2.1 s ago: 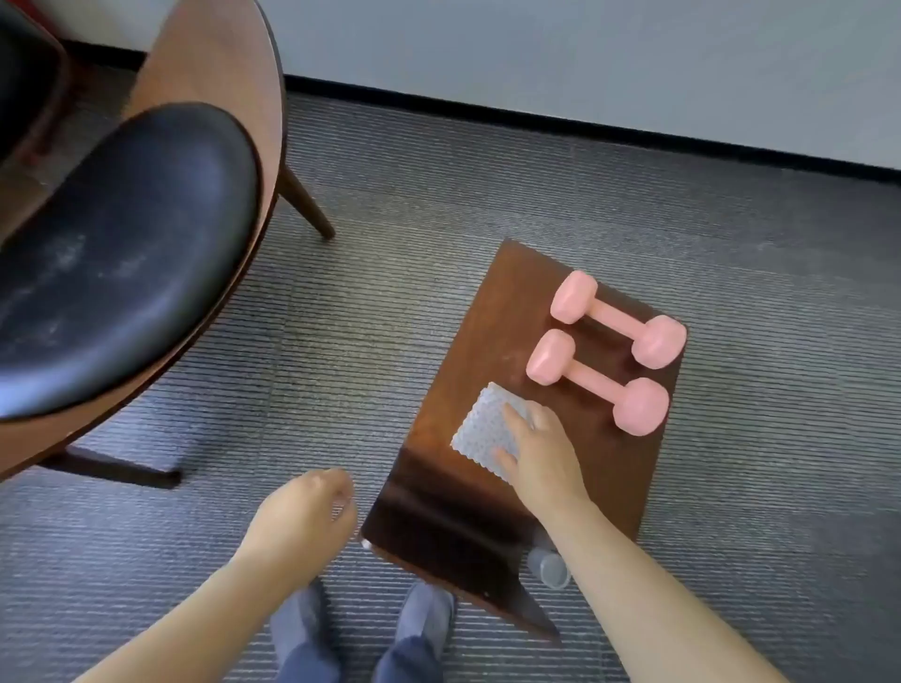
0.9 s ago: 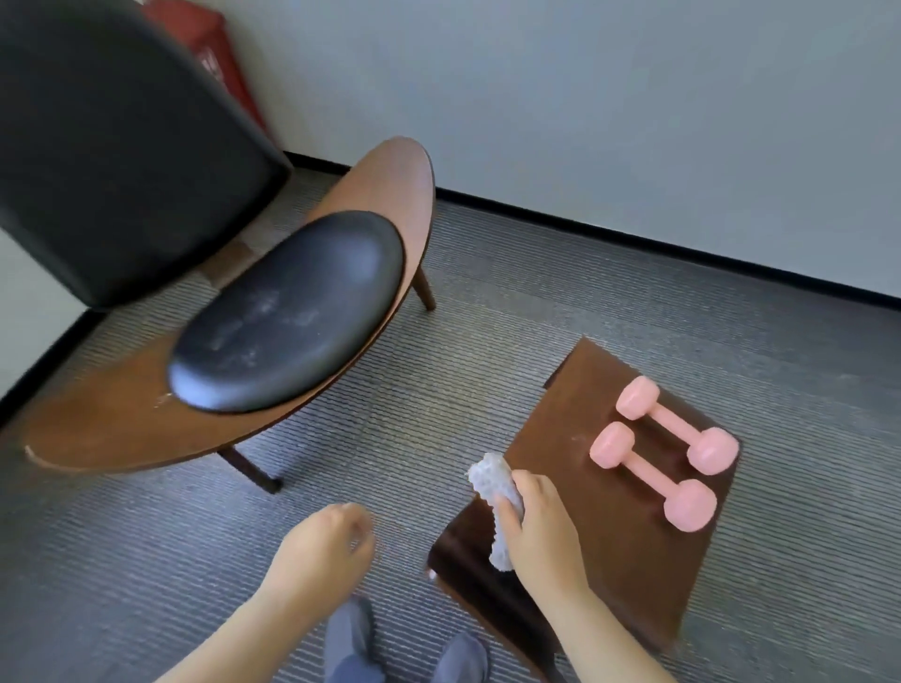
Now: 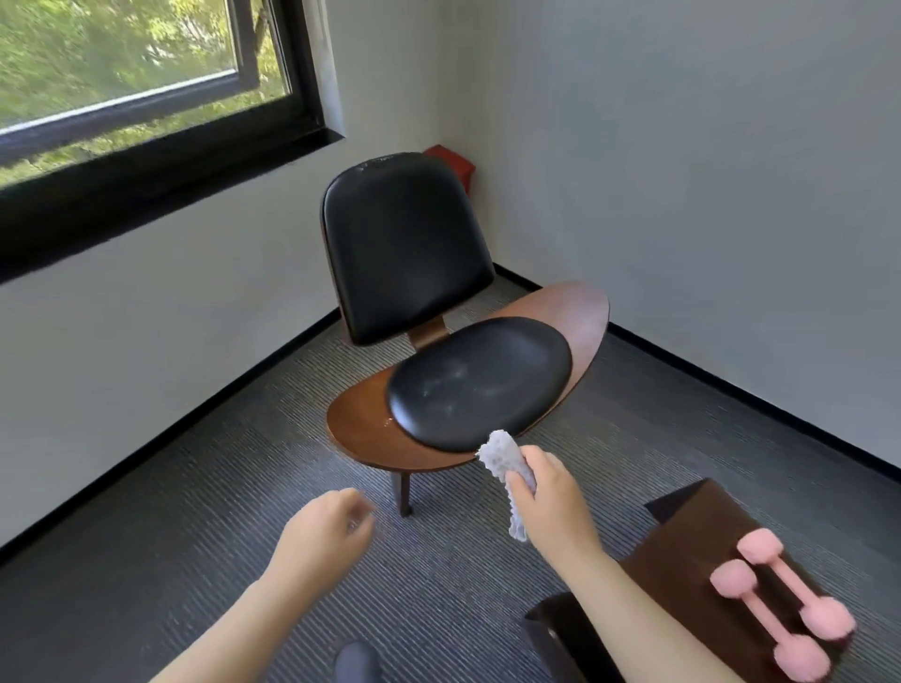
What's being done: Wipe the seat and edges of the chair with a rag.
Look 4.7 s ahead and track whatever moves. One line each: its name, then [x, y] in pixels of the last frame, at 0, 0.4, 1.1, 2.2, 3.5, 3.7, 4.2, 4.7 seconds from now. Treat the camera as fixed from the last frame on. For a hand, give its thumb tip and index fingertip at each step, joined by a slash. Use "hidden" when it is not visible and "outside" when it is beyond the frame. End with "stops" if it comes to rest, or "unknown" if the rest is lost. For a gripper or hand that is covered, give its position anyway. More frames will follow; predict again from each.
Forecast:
light gray textured rag: [508, 473] [439, 454] [418, 350] [347, 400] [373, 416] [351, 402] [353, 409] [367, 420]
left hand: [371, 507]/[376, 506] [303, 466]/[306, 470] [305, 344]/[308, 350] [308, 373]/[308, 379] [322, 408]/[333, 402] [320, 412]/[333, 405] [327, 413]/[333, 403] [332, 414]/[335, 407]
right hand: [515, 469]/[519, 480] [446, 451]/[446, 456] [421, 347]/[422, 351] [351, 397]/[356, 395] [373, 411]/[383, 410] [351, 399]/[358, 397] [350, 408]/[356, 410] [365, 421]/[370, 420]

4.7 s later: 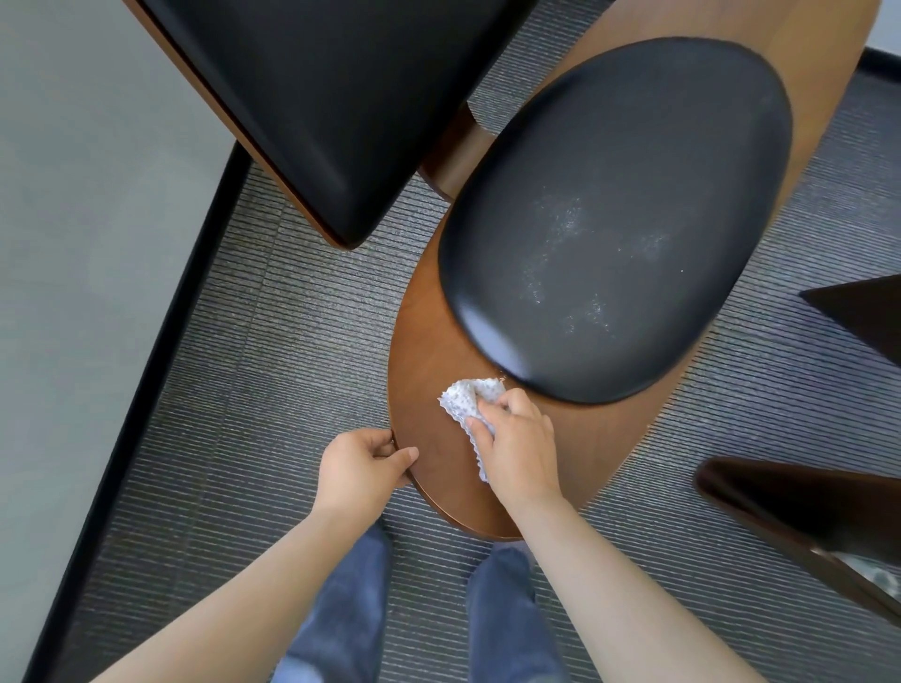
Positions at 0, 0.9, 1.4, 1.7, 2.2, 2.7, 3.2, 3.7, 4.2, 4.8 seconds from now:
light gray textured rag: [472, 413] [578, 447] [473, 378] [480, 377] [570, 427] [572, 427] [616, 427] [512, 401] [465, 379] [408, 299]
left hand: [414, 451]/[419, 446] [414, 449]/[416, 444] [412, 448]/[419, 437] [413, 449]/[417, 438] [414, 449]/[417, 439] [412, 447]/[414, 442] [412, 445]/[412, 436] [415, 446]/[422, 436] [400, 437]/[386, 412] [371, 393]/[367, 378]
right hand: [472, 419]/[474, 407] [577, 451]/[578, 434] [486, 412]/[470, 378] [481, 422]/[480, 392] [563, 464]/[580, 412] [589, 431]/[575, 406] [617, 452]/[623, 415] [522, 412]/[515, 382] [465, 395]/[472, 360] [411, 316]/[411, 280]

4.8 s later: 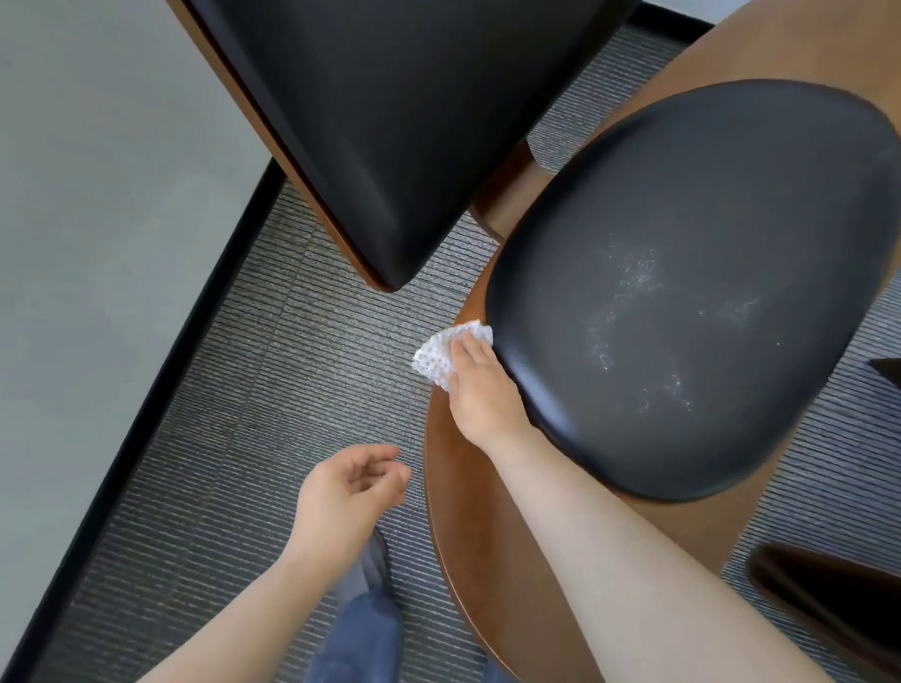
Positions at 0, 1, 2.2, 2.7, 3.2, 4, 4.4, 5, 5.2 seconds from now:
light gray textured rag: [450, 352] [422, 428] [476, 352] [453, 301] [462, 381] [600, 565] [541, 479] [623, 527] [702, 534]
left hand: [406, 472]/[401, 452] [335, 460]/[345, 461] [406, 462]/[411, 464] [429, 421]/[428, 417] [423, 456]/[431, 442] [466, 564]/[435, 512] [476, 553]/[434, 490] [497, 549]/[444, 481] [520, 562]/[461, 495]
right hand: [454, 373]/[456, 330] [412, 445]/[419, 391] [494, 350]/[480, 338] [461, 319]/[470, 280] [465, 398]/[478, 355] [611, 600]/[631, 542] [570, 509]/[559, 452] [624, 549]/[628, 490] [710, 569]/[707, 513]

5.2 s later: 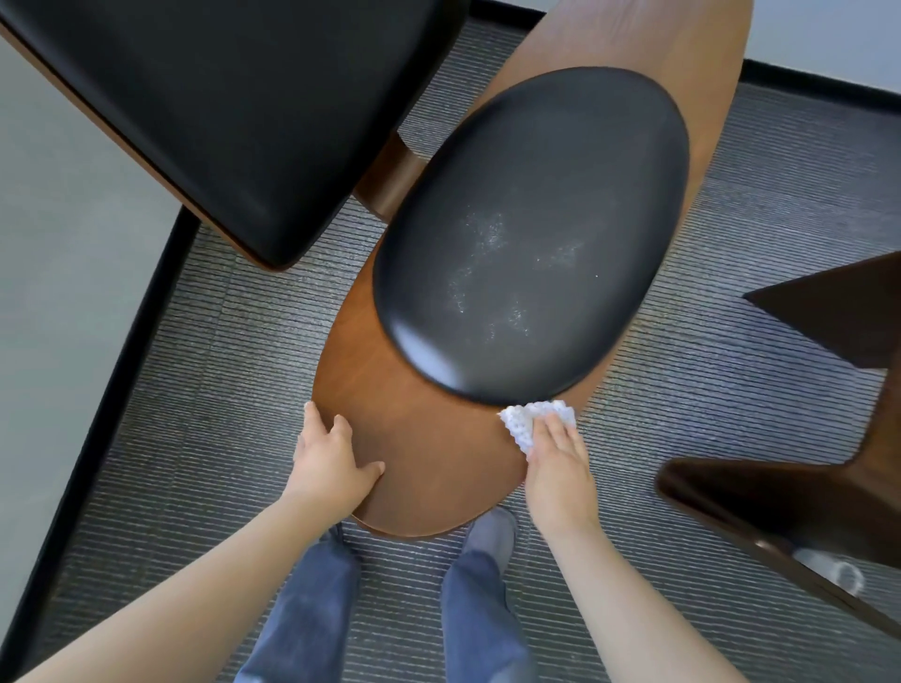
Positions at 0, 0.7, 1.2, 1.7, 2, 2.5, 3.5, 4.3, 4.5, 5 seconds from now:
light gray textured rag: [536, 425] [496, 348] [430, 345] [458, 365] [483, 367] [572, 343] [419, 332] [573, 305] [594, 308] [546, 292]
left hand: [384, 457]/[342, 418] [393, 425]/[356, 395] [386, 398]/[356, 360] [396, 400]/[362, 352] [399, 398]/[361, 354] [399, 396]/[362, 353] [401, 400]/[345, 345] stops
right hand: [541, 449]/[541, 410] [502, 367]/[502, 355] [434, 378]/[430, 355] [464, 385]/[468, 359] [486, 384]/[491, 354] [580, 375]/[590, 331] [424, 352]/[428, 313] [580, 338]/[585, 294] [598, 343]/[608, 297] [561, 314]/[567, 273]

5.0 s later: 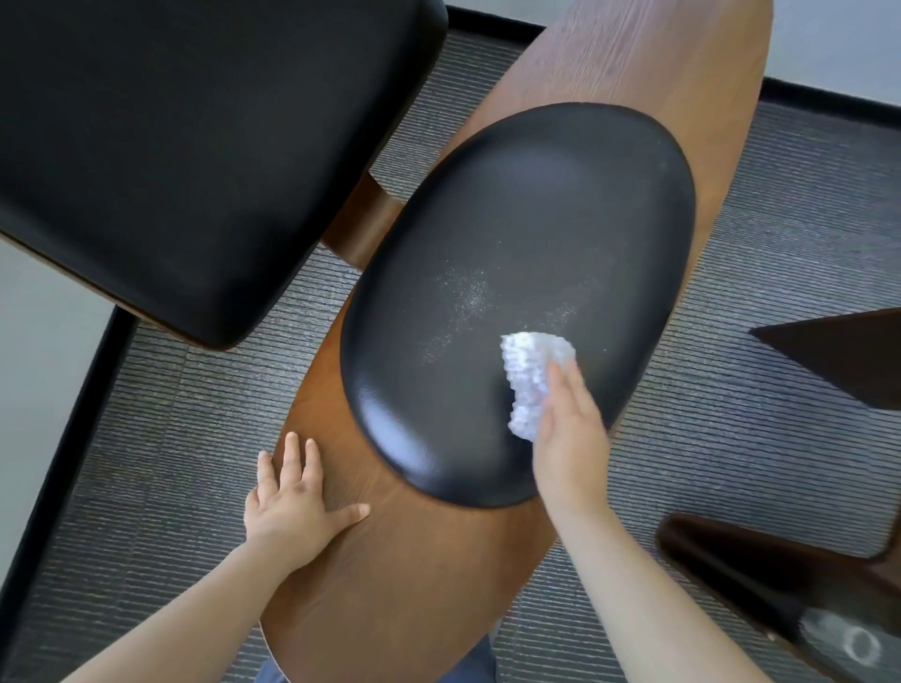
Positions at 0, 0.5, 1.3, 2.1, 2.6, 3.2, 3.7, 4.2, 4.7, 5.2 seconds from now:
light gray textured rag: [535, 377] [353, 380] [406, 340] [503, 326] [562, 324] [638, 337] [420, 302] [361, 303] [369, 297] [445, 286]
left hand: [373, 497]/[307, 432] [332, 466]/[300, 413] [349, 456]/[298, 400] [402, 418]/[351, 375] [399, 420]/[349, 377] [398, 422]/[346, 378] [397, 416]/[343, 367] [365, 414]/[305, 367] [362, 416]/[305, 363] [369, 408]/[314, 362]
right hand: [552, 404]/[559, 357] [370, 412]/[352, 351] [411, 354]/[415, 317] [507, 346]/[512, 311] [565, 354]/[573, 308] [649, 352]/[656, 331] [439, 324]/[436, 297] [370, 316]/[361, 276] [349, 317]/[356, 278] [426, 305]/[435, 267]

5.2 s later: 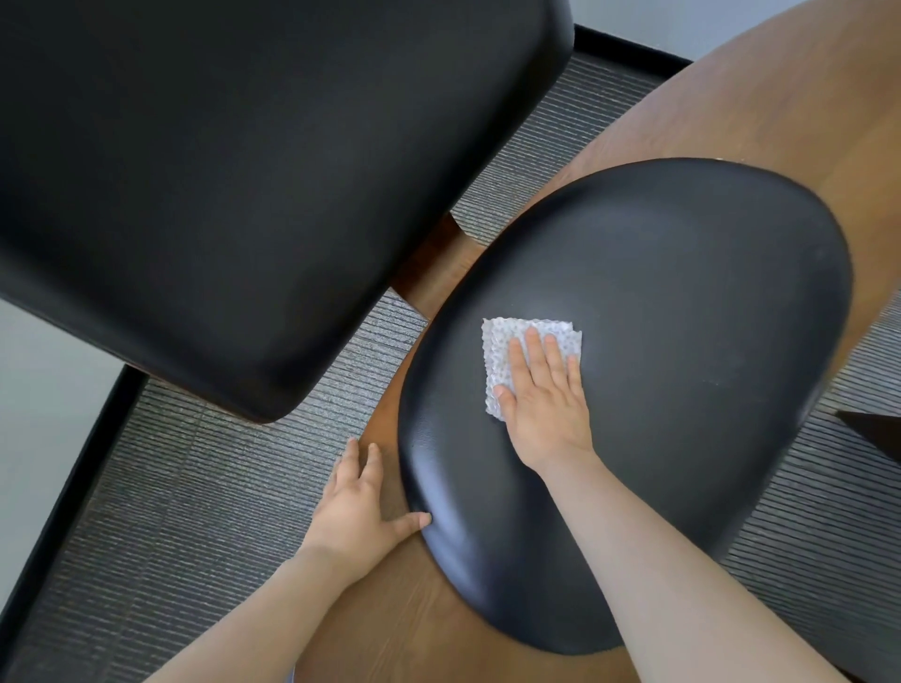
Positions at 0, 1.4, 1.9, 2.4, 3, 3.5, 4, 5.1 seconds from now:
light gray textured rag: [529, 360] [812, 429] outside outside outside outside [697, 584] [789, 436]
left hand: [431, 505]/[368, 432] [587, 528]/[532, 442] outside/[705, 530] outside outside [741, 636]/[669, 572] [612, 612]/[575, 548] [660, 551]/[621, 481]
right hand: [504, 381]/[518, 335] [800, 431]/[801, 411] outside outside outside outside [690, 609]/[710, 563] [796, 432]/[805, 419]

